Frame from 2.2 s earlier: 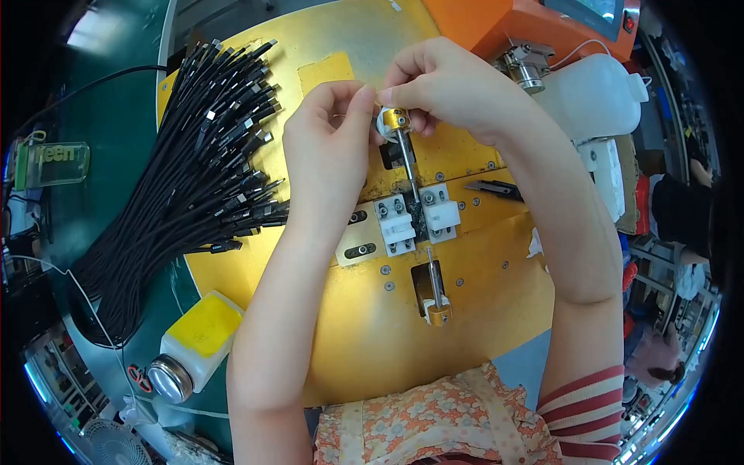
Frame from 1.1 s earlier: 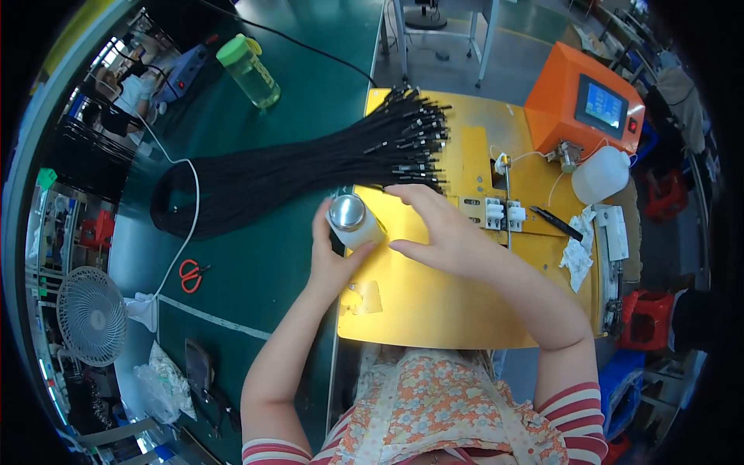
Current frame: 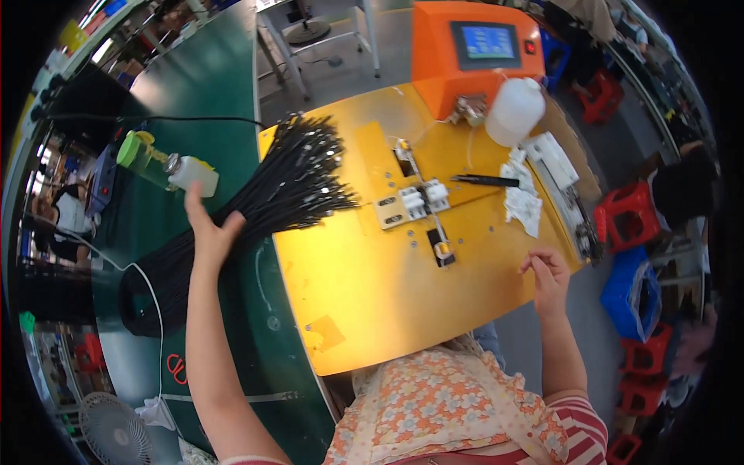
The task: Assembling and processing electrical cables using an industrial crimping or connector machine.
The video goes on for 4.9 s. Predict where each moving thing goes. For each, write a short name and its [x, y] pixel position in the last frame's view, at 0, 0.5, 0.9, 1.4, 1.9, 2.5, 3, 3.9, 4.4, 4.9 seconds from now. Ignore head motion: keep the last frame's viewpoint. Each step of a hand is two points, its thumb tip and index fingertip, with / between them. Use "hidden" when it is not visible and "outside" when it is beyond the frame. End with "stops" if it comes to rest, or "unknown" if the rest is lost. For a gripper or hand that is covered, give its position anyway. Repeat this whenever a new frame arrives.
black tweezers: [487, 180] [487, 180] [487, 180] [487, 180] [487, 180] [487, 180] [487, 180] [487, 180] [488, 173] [556, 177]
single black USB cable: hidden hidden hidden [275, 272] [273, 278] [276, 275] [280, 277] [286, 279] [287, 275] [291, 274]
left hand: [238, 214]/[198, 181] [252, 240]/[246, 226] [242, 244]/[234, 222] [257, 260]/[255, 255] stops
right hand: [533, 261]/[529, 252] [507, 273]/[507, 268] [511, 232]/[510, 224] [460, 115]/[464, 116] [459, 97]/[462, 96] [464, 116]/[464, 112] [522, 59]/[508, 40] [544, 83]/[534, 69] [491, 181]/[492, 170] [553, 175]/[533, 173]

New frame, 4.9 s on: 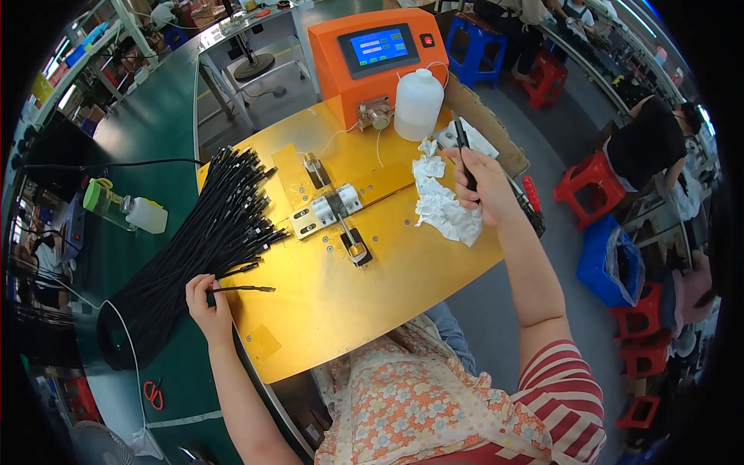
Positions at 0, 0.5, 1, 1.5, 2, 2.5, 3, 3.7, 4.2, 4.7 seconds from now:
black tweezers: [465, 153] [468, 159] [462, 151] [446, 154] stops
single black USB cable: [235, 288] [236, 288] [237, 287] [232, 279] [200, 270] [224, 264] [244, 269] [248, 274] [277, 283] [263, 258]
left hand: [214, 284]/[212, 280] [216, 284]/[214, 281] [216, 284]/[214, 279] [211, 278]/[208, 273] [194, 269]/[192, 261] [211, 269]/[211, 263] [223, 274]/[222, 269] [241, 279]/[236, 270] [278, 290]/[274, 274] [338, 252]/[333, 231]
right hand: [463, 152]/[444, 156] [459, 168]/[465, 130] [453, 153]/[469, 124] [477, 252]/[479, 231] [456, 257]/[458, 240] [471, 257]/[468, 238] [481, 251]/[474, 233] [485, 251]/[479, 233] [442, 270]/[436, 259] [356, 243]/[349, 231]

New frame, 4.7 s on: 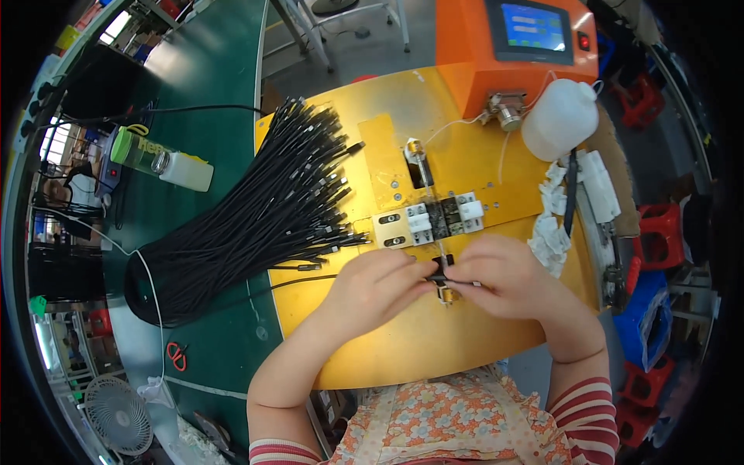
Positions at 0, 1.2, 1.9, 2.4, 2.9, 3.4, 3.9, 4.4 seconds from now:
single black USB cable: [331, 277] [337, 345] [334, 295] [331, 271] [335, 259] [332, 240] stops
large bundle of black USB cables: [238, 227] [242, 222] [246, 195] stops
left hand: [425, 283]/[427, 262] [274, 260]/[282, 199] [426, 331]/[430, 300] [407, 303]/[416, 288] [410, 286]/[419, 273] [396, 241]/[416, 225] stops
right hand: [453, 289]/[450, 276] [454, 374]/[431, 370] [447, 312]/[443, 306] [443, 313]/[428, 300] [445, 290]/[440, 282] [442, 226]/[444, 222] [451, 232]/[440, 216] [454, 237]/[439, 215]

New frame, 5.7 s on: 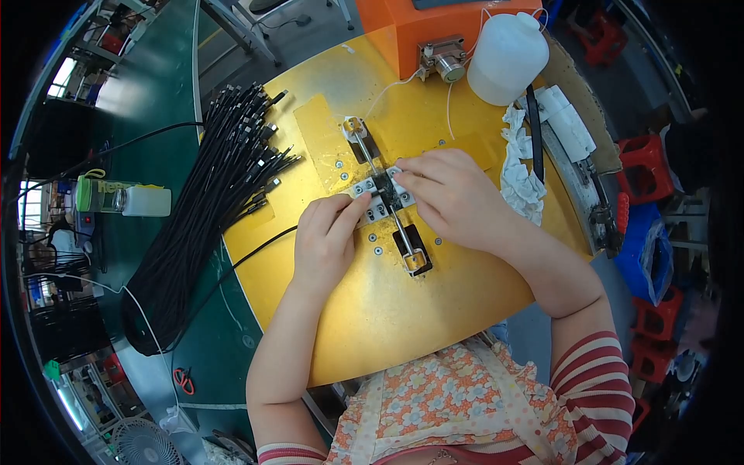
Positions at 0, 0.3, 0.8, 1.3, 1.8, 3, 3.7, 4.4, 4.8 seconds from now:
single black USB cable: [287, 231] [296, 278] [297, 280] [302, 281] [294, 276] [279, 273] [272, 238] [282, 233] [288, 230]
left hand: [352, 220]/[368, 196] [375, 271]/[386, 252] [388, 303]/[387, 285] [388, 304]/[390, 292] [381, 296]/[382, 272] [377, 273]/[367, 258] [346, 226]/[346, 219] [352, 222]/[364, 199] [356, 217]/[363, 197]
right hand: [421, 197]/[398, 173] [399, 284]/[383, 250] [415, 307]/[407, 296] [410, 313]/[402, 301] [408, 298]/[396, 283] [402, 277]/[391, 248] [412, 216]/[405, 208] [405, 194]/[405, 187] [405, 195]/[409, 191]

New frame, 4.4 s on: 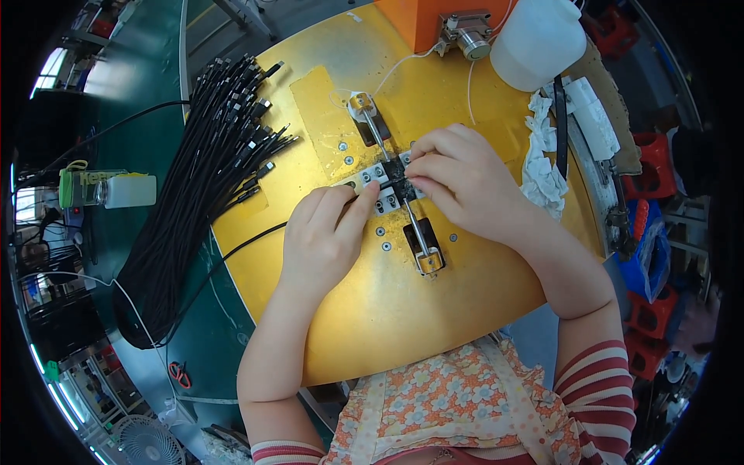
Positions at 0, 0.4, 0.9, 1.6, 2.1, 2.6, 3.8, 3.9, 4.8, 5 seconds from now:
single black USB cable: [277, 227] [282, 224] [269, 240] [262, 294] [270, 278] [274, 287] [268, 272] [319, 321] [333, 322] [333, 322]
handful of black USB cables: hidden hidden hidden hidden hidden hidden hidden hidden [197, 233] [292, 277]
left hand: [357, 212]/[371, 188] [361, 207]/[370, 185] [344, 213]/[361, 187] [369, 264]/[376, 237] [387, 279]/[388, 256] [376, 318]/[403, 307] [384, 310]/[384, 282] [278, 222]/[267, 202] [203, 214]/[192, 208] [384, 276]/[396, 253]
right hand: [418, 183]/[418, 175] [419, 185]/[425, 181] [428, 192]/[428, 181] [434, 250]/[443, 239] [432, 254]/[442, 252] [459, 304]/[457, 303] [452, 321]/[442, 311] [460, 355]/[447, 349] [440, 358]/[440, 338] [456, 353]/[420, 313]

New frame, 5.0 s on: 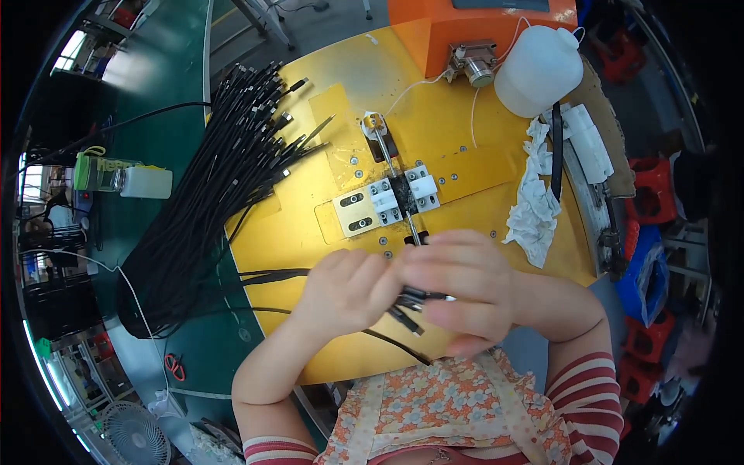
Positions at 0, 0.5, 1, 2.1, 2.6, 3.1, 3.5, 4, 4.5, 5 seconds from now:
handful of black USB cables: [300, 274] [285, 245] [285, 236] [286, 236] [282, 249] [286, 252] [284, 253] [299, 282] [298, 284] [311, 298]
left hand: [385, 280]/[398, 260] [369, 237]/[376, 211] [364, 228]/[387, 199] [361, 232]/[379, 207] [366, 259]/[377, 252] [378, 273]/[381, 251] [383, 272]/[389, 249] [386, 317]/[381, 300] [385, 320]/[387, 301] [381, 342]/[354, 338]
right hand: [446, 348]/[415, 306] [426, 255]/[416, 245] [422, 207]/[420, 199] [432, 209]/[421, 191] [431, 262]/[424, 252] [426, 263]/[424, 256] [430, 263]/[426, 257] [428, 314]/[415, 309] [420, 315]/[423, 308] [419, 342]/[425, 333]

